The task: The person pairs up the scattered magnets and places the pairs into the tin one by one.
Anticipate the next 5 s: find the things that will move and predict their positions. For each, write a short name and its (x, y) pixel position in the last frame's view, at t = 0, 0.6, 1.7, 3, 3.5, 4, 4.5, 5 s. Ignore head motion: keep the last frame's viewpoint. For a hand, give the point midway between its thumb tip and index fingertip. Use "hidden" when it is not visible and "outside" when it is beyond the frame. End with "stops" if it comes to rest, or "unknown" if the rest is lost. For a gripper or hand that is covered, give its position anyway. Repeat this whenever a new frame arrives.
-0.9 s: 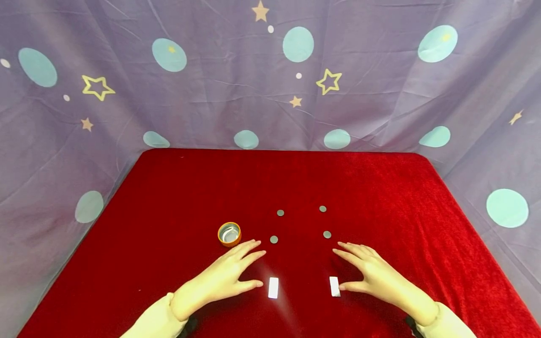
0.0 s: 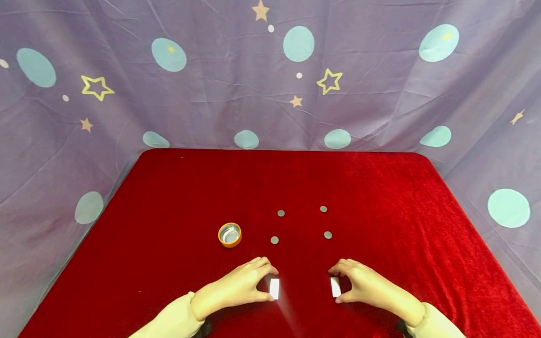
rectangular silver magnet: (274, 288) (274, 289) (277, 292) (292, 290) (296, 289) stops
rectangular silver magnet: (336, 287) (336, 287) (334, 288) (317, 287) (311, 288) stops
left hand: (269, 286) (270, 293) (270, 294) (286, 293) (290, 291) (292, 292) (292, 290) (284, 283)
right hand: (326, 289) (328, 291) (328, 290) (311, 289) (305, 290) (303, 290) (302, 287) (299, 285)

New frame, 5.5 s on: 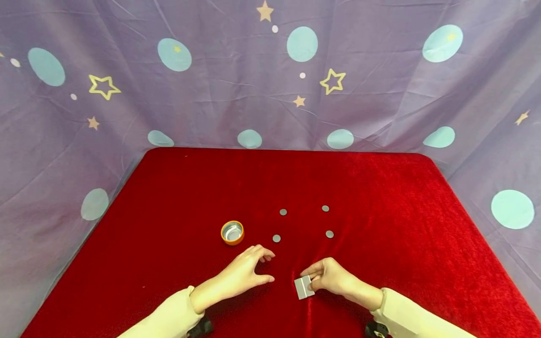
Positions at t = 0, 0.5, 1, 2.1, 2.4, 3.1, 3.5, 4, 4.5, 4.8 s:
rectangular silver magnet: (300, 288) (291, 286) (279, 267) (254, 238) (249, 234) (238, 230) (234, 229) (231, 231) stops
rectangular silver magnet: (309, 286) (299, 283) (288, 266) (262, 240) (256, 236) (244, 232) (241, 231) (237, 232) stops
left hand: (267, 268) (242, 252) (223, 237) (223, 232) stops
right hand: (300, 284) (291, 278) (280, 261) (256, 236) (251, 232) (240, 228) (237, 226) (232, 226) stops

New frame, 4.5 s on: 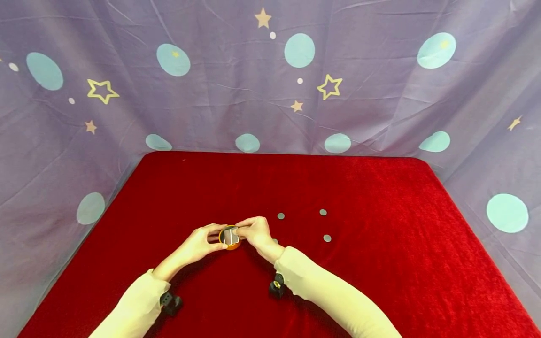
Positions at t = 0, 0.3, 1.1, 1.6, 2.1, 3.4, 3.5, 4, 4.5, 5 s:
left hand: (221, 236) (222, 237) (222, 237) (222, 236) (225, 232) (263, 238) (264, 238) (268, 241) stops
right hand: (229, 230) (229, 230) (231, 235) (236, 237) (247, 239) (303, 232) (307, 232) (319, 235) (322, 239) (323, 239)

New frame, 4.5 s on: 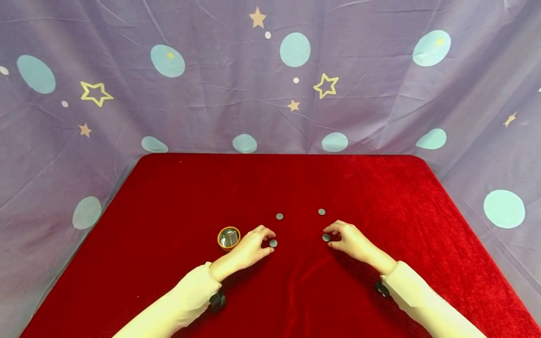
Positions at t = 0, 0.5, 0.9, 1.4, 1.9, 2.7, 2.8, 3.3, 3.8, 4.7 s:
round gray magnet: (273, 243) (273, 243) (274, 243) (274, 243) (275, 244) (283, 245) (284, 245) (290, 245) (294, 245) (297, 245)
round gray magnet: (326, 238) (326, 238) (326, 237) (326, 238) (325, 237) (319, 240) (317, 240) (312, 241) (307, 243) (304, 245)
left hand: (268, 244) (269, 245) (269, 245) (269, 245) (269, 246) (278, 246) (279, 246) (285, 245) (288, 246) (291, 247)
right hand: (321, 239) (322, 239) (321, 239) (321, 239) (321, 239) (314, 241) (312, 241) (307, 243) (303, 244) (301, 248)

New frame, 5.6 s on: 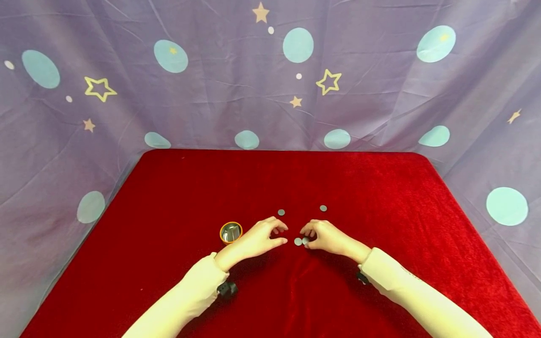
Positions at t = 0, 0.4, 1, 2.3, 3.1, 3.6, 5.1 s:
round gray magnet: (298, 241) (298, 241) (298, 242) (297, 243) (291, 242) (272, 238) (233, 232)
round gray magnet: (305, 241) (305, 240) (305, 240) (303, 241) (298, 240) (278, 236) (238, 230)
left hand: (280, 235) (265, 232) (242, 233) (222, 232) stops
right hand: (297, 240) (294, 241) (291, 242) (292, 244) (286, 243) (267, 239) (230, 234)

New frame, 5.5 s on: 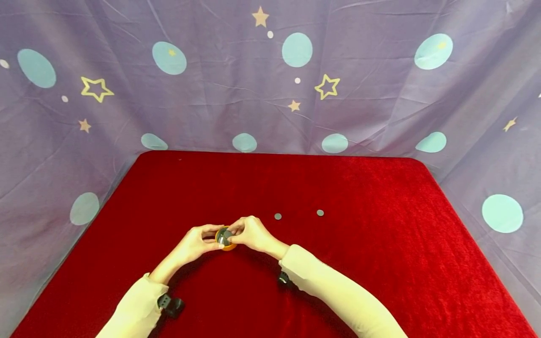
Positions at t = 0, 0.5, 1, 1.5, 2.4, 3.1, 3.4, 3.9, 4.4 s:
left hand: (217, 237) (217, 236) (218, 236) (216, 232) (237, 224) (260, 219) (265, 217) (271, 215) (273, 214)
right hand: (222, 237) (220, 235) (228, 236) (239, 238) (275, 229) (299, 221) (306, 218) (313, 214) (315, 213)

